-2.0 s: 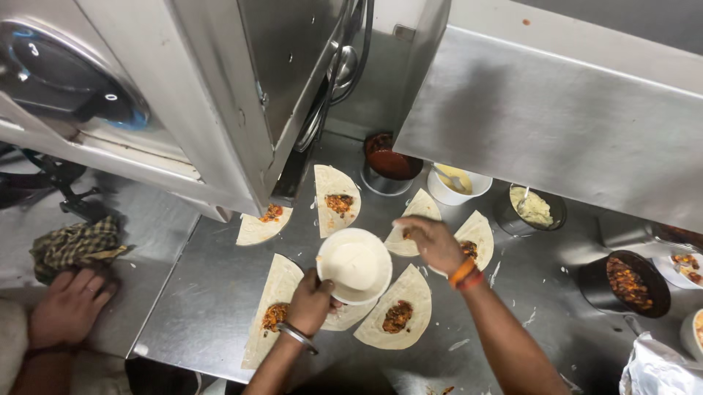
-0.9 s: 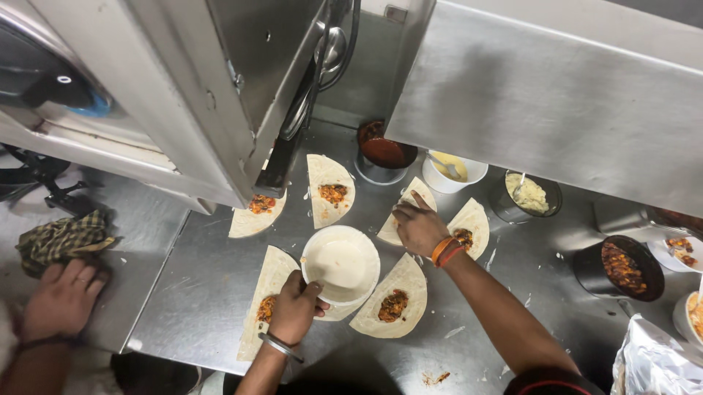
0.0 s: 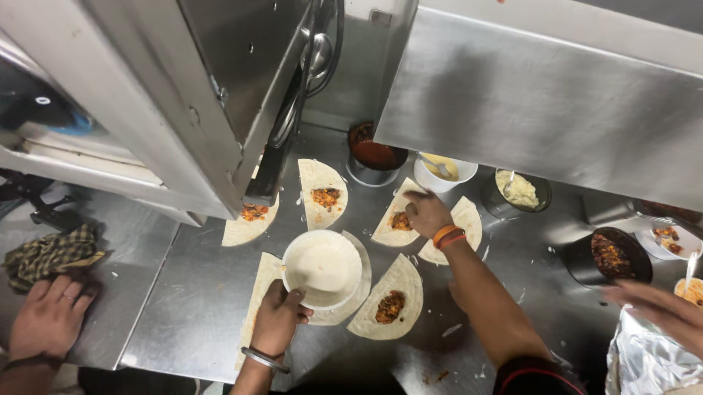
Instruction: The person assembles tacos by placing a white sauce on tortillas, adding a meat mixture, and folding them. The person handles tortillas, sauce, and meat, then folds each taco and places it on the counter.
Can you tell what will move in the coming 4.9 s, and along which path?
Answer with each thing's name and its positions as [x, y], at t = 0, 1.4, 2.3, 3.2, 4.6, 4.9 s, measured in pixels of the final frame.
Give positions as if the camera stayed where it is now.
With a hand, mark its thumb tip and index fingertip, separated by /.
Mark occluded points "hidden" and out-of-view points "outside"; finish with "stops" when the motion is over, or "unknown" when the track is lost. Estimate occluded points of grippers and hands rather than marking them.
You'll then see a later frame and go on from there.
white bowl of white sauce: [322, 269] [267, 271] [258, 272] [357, 286] [482, 304] [471, 299]
left hand: [301, 291]/[303, 292] [245, 296]/[251, 291] [235, 302]/[243, 293] [334, 300]/[338, 294] [252, 351]/[261, 365] [241, 375]/[237, 370]
right hand: [411, 208]/[405, 197] [312, 298]/[301, 280] [283, 339]/[279, 294] [390, 352]/[393, 316] [452, 332]/[456, 314] [346, 297]/[342, 280]

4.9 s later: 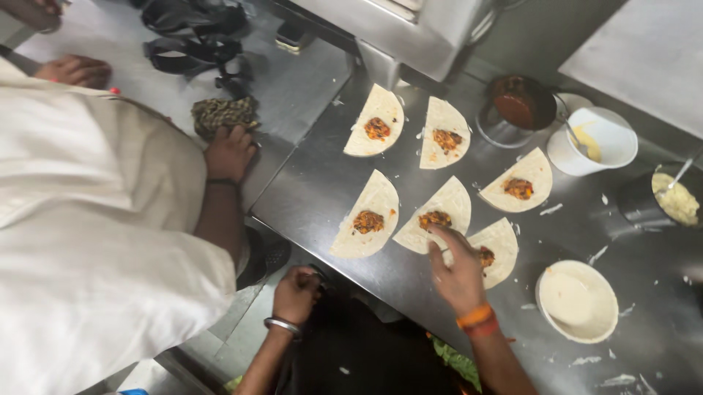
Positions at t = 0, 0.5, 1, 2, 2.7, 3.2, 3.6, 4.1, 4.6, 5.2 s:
half tortilla with meat filling: [367, 218] [356, 216] [346, 222] [349, 233] [353, 234] [353, 234] [357, 234] [348, 234] [348, 239] [354, 232]
left hand: [314, 279]/[311, 274] [305, 259]/[312, 271] [315, 259]/[316, 262] [323, 256]/[320, 257] [332, 251]/[322, 252] [334, 254]/[321, 255] [335, 253]/[321, 254] [333, 250]/[321, 250] [332, 251]/[320, 254] [329, 235]/[338, 229]
right hand: [432, 243]/[434, 227] [384, 181]/[387, 182] [373, 205]/[372, 199] [359, 258]/[352, 249] [360, 259]/[352, 250] [375, 266]/[366, 250] [382, 275]/[371, 251] [357, 229]/[365, 205] [356, 236]/[361, 224] [370, 222]/[367, 215]

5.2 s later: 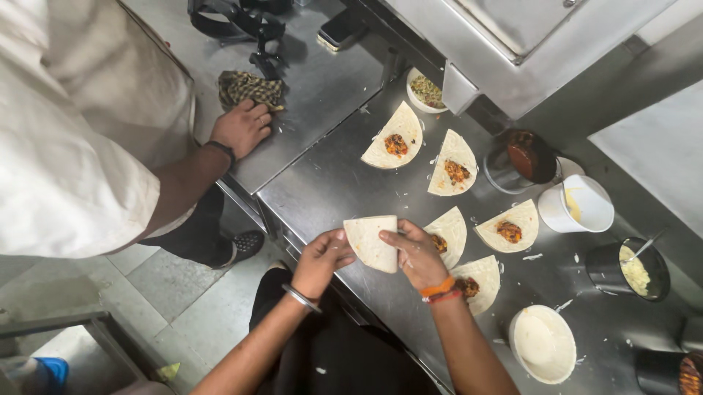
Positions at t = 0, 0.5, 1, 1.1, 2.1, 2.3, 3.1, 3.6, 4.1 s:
half tortilla with meat filling: [371, 240] [368, 249] [358, 240] [357, 240] [347, 254] [348, 258] [356, 243] [352, 242] [358, 248]
left hand: [340, 236]/[348, 233] [346, 225]/[360, 234] [345, 211]/[357, 223] [345, 211]/[357, 223] [343, 220]/[351, 236] [344, 223]/[351, 237] [340, 194]/[355, 222] [344, 216]/[357, 233] [349, 228]/[363, 242]
right hand: [385, 234]/[381, 226] [381, 239]/[380, 232] [389, 225]/[381, 228] [384, 227]/[378, 228] [360, 231]/[358, 234] [356, 229]/[355, 233] [388, 227]/[385, 230] [387, 256]/[375, 262] [385, 263]/[383, 267]

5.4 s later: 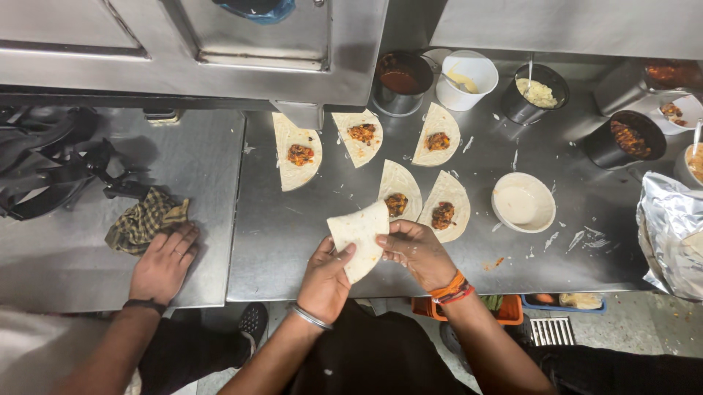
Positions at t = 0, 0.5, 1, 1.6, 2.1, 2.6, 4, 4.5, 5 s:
half tortilla with meat filling: [359, 238] [375, 263] [381, 270] [377, 269] [375, 267] [370, 257] [362, 226] [379, 222] [382, 221]
left hand: [348, 244]/[352, 228] [367, 256]/[372, 242] [372, 263]/[376, 249] [371, 265]/[371, 251] [369, 265]/[369, 251] [364, 257]/[364, 242] [350, 229]/[351, 215] [346, 224]/[368, 216] [360, 235]/[375, 225]
right hand: [382, 239]/[381, 235] [383, 243]/[381, 243] [374, 243]/[375, 246] [359, 241]/[360, 237] [351, 237]/[352, 236] [364, 237]/[366, 239] [396, 220]/[390, 226] [406, 214]/[401, 213] [403, 228]/[396, 232]

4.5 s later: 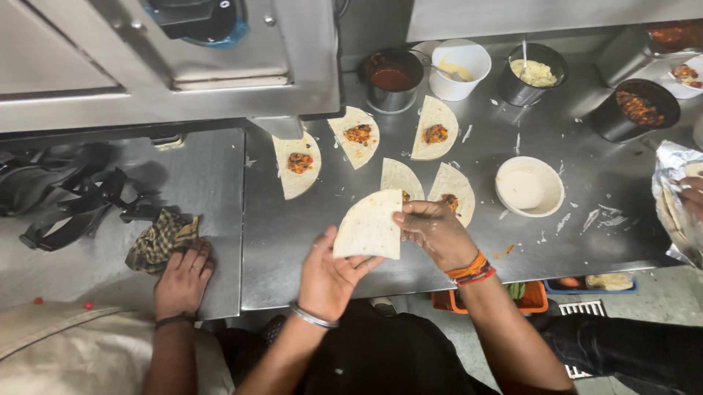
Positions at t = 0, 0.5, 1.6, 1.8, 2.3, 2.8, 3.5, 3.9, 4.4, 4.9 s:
half tortilla with meat filling: [370, 226] [374, 224] [377, 229] [367, 225] [375, 259] [374, 276] [376, 296] [407, 299] [494, 272] [697, 181]
left hand: [336, 231]/[359, 221] [352, 240]/[368, 229] [352, 252]/[360, 239] [356, 249]/[356, 234] [363, 276]/[368, 259] [370, 292]/[373, 274] [377, 307]/[380, 293] [396, 305]/[406, 293] [446, 277]/[448, 263] [409, 266]/[406, 265]
right hand: [397, 214]/[393, 214] [396, 229]/[391, 233] [399, 219]/[393, 216] [400, 217]/[394, 217] [403, 240]/[397, 241] [390, 277]/[379, 258] [357, 293]/[358, 281] [413, 286]/[416, 278] [511, 263]/[505, 259] outside

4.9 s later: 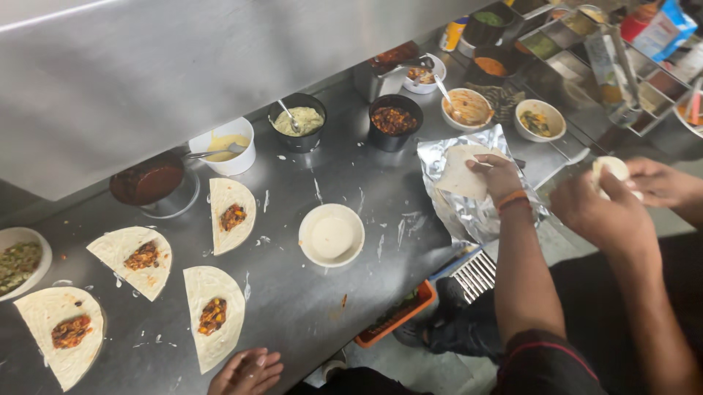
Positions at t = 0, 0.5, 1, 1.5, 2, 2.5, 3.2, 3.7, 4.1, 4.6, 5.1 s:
half tortilla with meat filling: [213, 315] [213, 315] [213, 315] [213, 304] [206, 310] [192, 328] [213, 322] [213, 322] [212, 321] [212, 325] [205, 325]
left hand: [263, 358]/[265, 353] [253, 357]/[257, 352] [191, 345]/[182, 345] [205, 374]/[190, 359] [198, 373]/[186, 366] [182, 363]/[178, 359] [189, 356]/[187, 353] [197, 357]/[186, 356] [195, 357]/[186, 354] [194, 359]/[186, 356] [197, 356]/[181, 346]
right hand: [469, 163]/[472, 159] [492, 145]/[493, 141] [322, 288]/[297, 264] [210, 265]/[216, 259] [206, 273]/[207, 269] [208, 325]/[199, 323] [222, 340]/[210, 338] [219, 345]/[207, 343] [219, 346]/[206, 342] [221, 353]/[208, 345] [195, 325]/[194, 301]

